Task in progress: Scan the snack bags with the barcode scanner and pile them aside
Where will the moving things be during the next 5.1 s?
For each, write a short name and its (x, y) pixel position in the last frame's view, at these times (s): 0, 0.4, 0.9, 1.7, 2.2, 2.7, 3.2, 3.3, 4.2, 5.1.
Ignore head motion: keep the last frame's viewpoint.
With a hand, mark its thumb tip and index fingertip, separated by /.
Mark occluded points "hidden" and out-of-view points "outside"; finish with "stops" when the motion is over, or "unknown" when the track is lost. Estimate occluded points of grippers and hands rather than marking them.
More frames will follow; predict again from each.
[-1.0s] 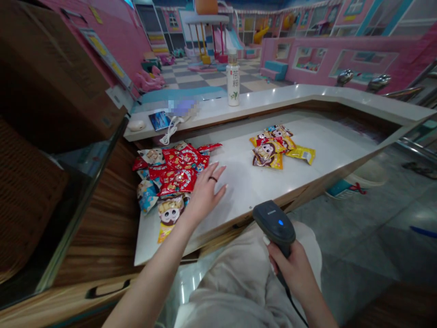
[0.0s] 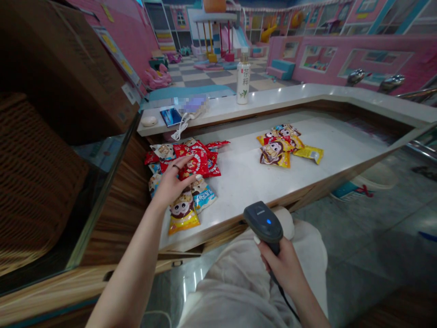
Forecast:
dark gray barcode scanner: (264, 222) (266, 220) (256, 218) (256, 218) (274, 218) (282, 216) (277, 220) (275, 220) (261, 224) (260, 215)
red snack bag: (193, 166) (230, 177) (235, 180) (236, 180) (264, 159) (281, 155) (277, 157) stops
yellow cartoon snack bag: (182, 212) (182, 212) (182, 212) (182, 212) (182, 212) (182, 212) (182, 212) (182, 212) (196, 193) (227, 192)
left hand: (198, 175)/(194, 158) (218, 172)/(231, 171) (227, 176)/(237, 175) (226, 176)/(236, 176) (265, 168)/(260, 154) (283, 163)/(286, 148) (259, 186)/(260, 167) (246, 196)/(249, 176) (201, 206)/(188, 184) (216, 189)/(229, 180)
right hand: (257, 241)/(261, 248) (259, 238)/(261, 243) (252, 237)/(251, 231) (253, 237)/(250, 230) (270, 235)/(268, 234) (277, 232)/(276, 234) (270, 237)/(273, 244) (268, 238)/(271, 246) (255, 244)/(256, 245) (255, 233)/(255, 234)

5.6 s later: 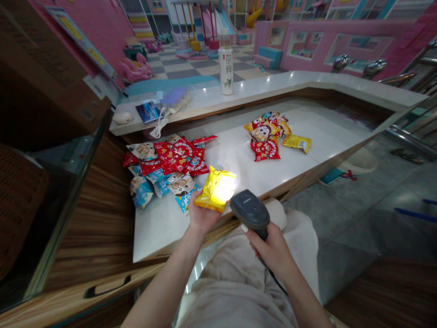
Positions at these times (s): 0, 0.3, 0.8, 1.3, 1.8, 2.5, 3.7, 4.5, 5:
yellow cartoon snack bag: (216, 190) (216, 189) (217, 190) (218, 188) (223, 181) stops
left hand: (203, 189)/(214, 179) (205, 189)/(218, 178) (204, 190)/(217, 179) (204, 186)/(213, 178) (218, 189)/(216, 178) (223, 188)/(218, 183) (229, 190)/(220, 184) (223, 187)/(220, 182) (225, 187)/(222, 186)
right hand: (246, 230)/(246, 230) (246, 229)/(247, 230) (247, 231)/(248, 233) (249, 231)/(250, 233) (249, 231)/(252, 233) (248, 231)/(247, 227) (249, 233)/(247, 223) (252, 233)/(248, 219) (252, 231)/(248, 218)

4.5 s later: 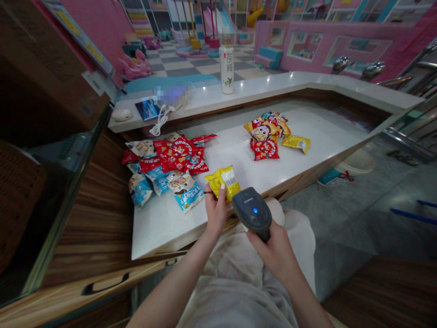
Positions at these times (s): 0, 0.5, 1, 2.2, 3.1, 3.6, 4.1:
dark gray barcode scanner: (252, 211) (253, 210) (272, 207) (271, 209) (267, 211) (243, 213) (240, 213)
yellow cartoon snack bag: (223, 183) (224, 183) (249, 154) (266, 130) stops
light blue snack bag: (185, 190) (185, 190) (185, 190) hidden (212, 177) (219, 179) (220, 179)
left hand: (223, 185)/(219, 180) (224, 186)/(221, 184) (246, 165)/(242, 150) (200, 189)/(210, 172) (203, 175)/(212, 175) (210, 175)/(219, 175) (213, 176)/(222, 174)
right hand: (250, 231)/(247, 217) (250, 229)/(247, 216) (266, 225)/(265, 226) (263, 227)/(269, 237) (260, 229)/(261, 235) (242, 232)/(239, 227) (239, 232)/(236, 228)

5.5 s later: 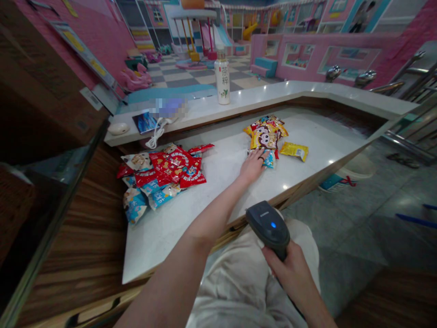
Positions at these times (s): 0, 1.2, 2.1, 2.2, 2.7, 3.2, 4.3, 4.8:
dark gray barcode scanner: (268, 226) (258, 228) (244, 227) (244, 227) (244, 226) (245, 226) (268, 226) (260, 228)
red snack bag: (171, 164) (194, 170) (223, 191) (222, 190) (224, 189) (224, 190) (265, 150) (263, 153)
left hand: (264, 166)/(268, 153) (191, 170)/(196, 165) (223, 190)/(227, 187) (221, 188)/(228, 187) (216, 186)/(229, 187) (216, 186)/(228, 186) (273, 160)/(269, 142) (208, 174)/(196, 159)
right hand: (263, 245)/(263, 247) (252, 249)/(251, 249) (242, 250)/(239, 244) (242, 250)/(239, 243) (241, 248)/(239, 240) (242, 249)/(241, 242) (261, 244)/(262, 248) (254, 249)/(255, 250)

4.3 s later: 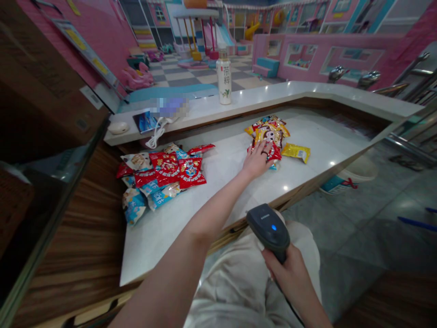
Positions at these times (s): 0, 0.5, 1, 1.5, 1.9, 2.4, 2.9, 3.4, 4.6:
dark gray barcode scanner: (268, 229) (260, 231) (262, 232) (257, 230) (248, 227) (249, 229) (259, 229) (274, 226) (267, 229)
red snack bag: (191, 172) (191, 169) (201, 171) (212, 190) (214, 193) (215, 193) (235, 161) (269, 141) (266, 144)
left hand: (274, 161)/(271, 143) (208, 175)/(196, 159) (203, 176)/(202, 165) (202, 191)/(213, 183) (204, 192)/(216, 186) (203, 192)/(215, 186) (229, 163)/(236, 150) (277, 144)/(274, 135) unknown
right hand: (262, 248)/(263, 252) (255, 253)/(255, 254) (256, 255)/(255, 252) (253, 254)/(250, 251) (244, 250)/(242, 243) (247, 252)/(245, 247) (254, 251)/(251, 245) (266, 245)/(269, 251) (261, 249)/(261, 254)

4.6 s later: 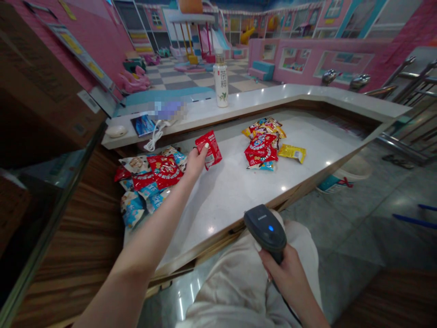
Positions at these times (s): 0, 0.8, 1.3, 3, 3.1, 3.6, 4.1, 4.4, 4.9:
dark gray barcode scanner: (266, 229) (247, 227) (246, 225) (263, 226) (261, 227) (254, 230) (257, 231) (256, 230) (251, 230)
red snack bag: hidden (223, 186) (223, 187) (248, 141) (241, 146) (236, 150) stops
red snack bag: (165, 171) (165, 171) (165, 171) (165, 171) (165, 171) (169, 173) (169, 175) (191, 178) (215, 191)
right hand: (260, 248)/(260, 253) (245, 248)/(243, 243) (244, 245)/(241, 238) (259, 244)/(259, 244) (256, 245)/(256, 244) (250, 251)/(248, 246) (253, 252)/(250, 244) (252, 251)/(250, 246) (248, 252)/(245, 247)

